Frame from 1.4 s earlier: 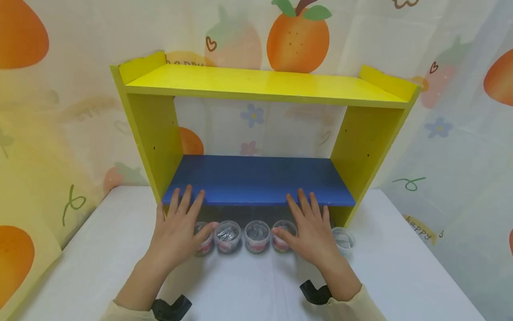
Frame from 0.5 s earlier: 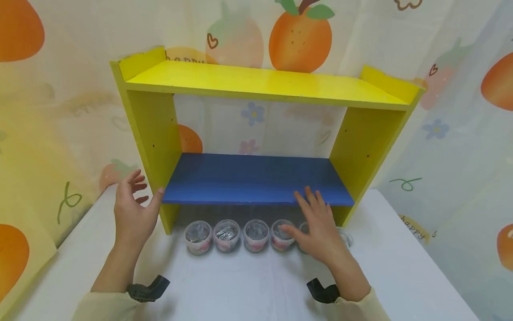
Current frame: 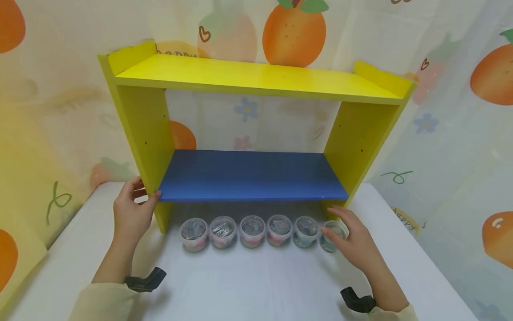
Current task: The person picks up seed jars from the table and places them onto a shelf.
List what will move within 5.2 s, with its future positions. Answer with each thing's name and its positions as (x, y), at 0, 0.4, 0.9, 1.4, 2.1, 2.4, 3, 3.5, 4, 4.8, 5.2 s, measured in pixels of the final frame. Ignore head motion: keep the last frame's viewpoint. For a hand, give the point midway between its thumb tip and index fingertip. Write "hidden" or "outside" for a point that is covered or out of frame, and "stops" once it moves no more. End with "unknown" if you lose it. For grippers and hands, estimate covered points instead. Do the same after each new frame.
seed jar with teal label: (332, 235) (334, 237) (335, 235) (339, 208) (327, 177) (327, 172) stops
right hand: (318, 218) (327, 226) (327, 227) (332, 198) (321, 168) (322, 163) (324, 168) (336, 185) (323, 199) (298, 226) (298, 227)

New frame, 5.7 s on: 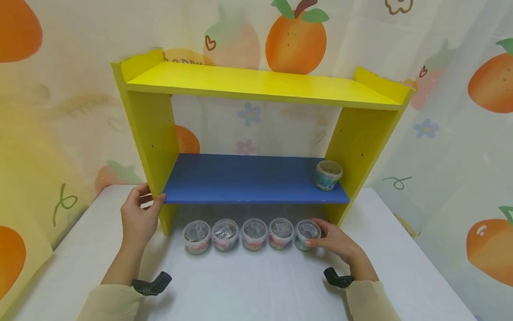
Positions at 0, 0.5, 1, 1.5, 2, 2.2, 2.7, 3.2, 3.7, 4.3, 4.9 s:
seed jar with teal label: (307, 235) (312, 215) (285, 190) (257, 175) (253, 171) stops
right hand: (301, 230) (306, 206) (279, 179) (251, 166) (249, 162) (249, 162) (250, 163) (258, 179) (258, 190) (250, 208) (274, 223)

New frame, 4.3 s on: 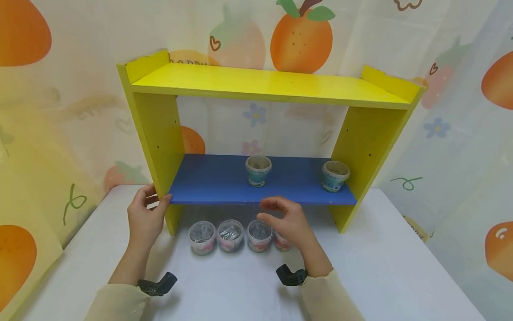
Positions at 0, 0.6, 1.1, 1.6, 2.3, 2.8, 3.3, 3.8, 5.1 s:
seed jar with red and blue label: (281, 239) (281, 239) (286, 235) (288, 233) (287, 230) (280, 226) (255, 213) (214, 184) (189, 171)
right hand: (255, 209) (280, 224) (282, 232) (282, 229) (282, 225) (274, 220) (250, 205) (207, 179) (188, 169)

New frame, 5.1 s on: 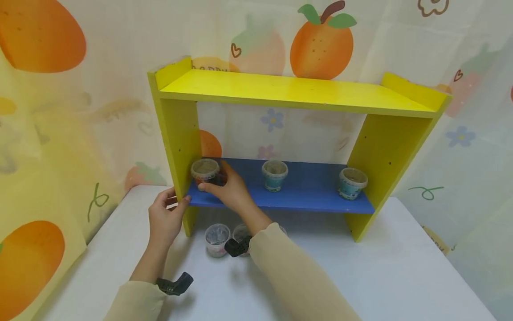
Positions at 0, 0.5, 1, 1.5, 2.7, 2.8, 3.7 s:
seed jar with red label: (273, 241) (273, 241) (273, 241) (273, 241) (274, 240) (273, 241) (311, 209)
right hand: (205, 172) (235, 190) (265, 211) (270, 227) (268, 236) (268, 236) (304, 198)

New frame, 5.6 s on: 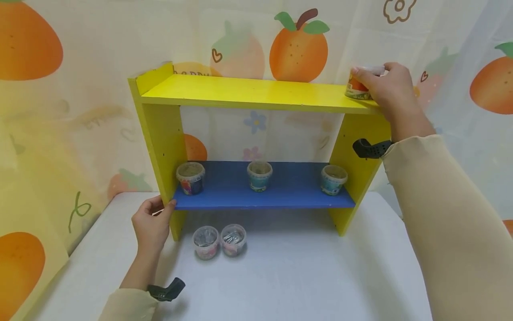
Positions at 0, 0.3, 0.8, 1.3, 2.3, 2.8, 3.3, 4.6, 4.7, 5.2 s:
seed jar with multicolored and black label: (232, 240) (232, 240) (232, 240) (232, 240) (234, 239) (238, 235) (244, 213) (277, 78) stops
right hand: (363, 68) (368, 68) (343, 124) (236, 220) (230, 236) (233, 230) (237, 206) (270, 71) (270, 70) (265, 70)

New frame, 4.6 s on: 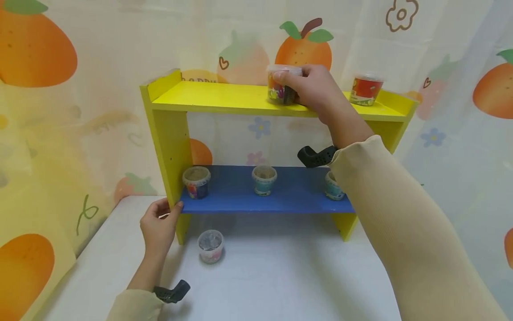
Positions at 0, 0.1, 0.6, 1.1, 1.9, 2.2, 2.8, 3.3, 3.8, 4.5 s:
seed jar with pinkish red label: (211, 246) (211, 246) (211, 246) (211, 246) (211, 246) (211, 246) (211, 245) (211, 245) (211, 245) (219, 205)
right hand: (276, 77) (276, 77) (271, 77) (284, 62) (273, 124) (229, 188) (207, 238) (208, 241) (208, 243) (213, 196)

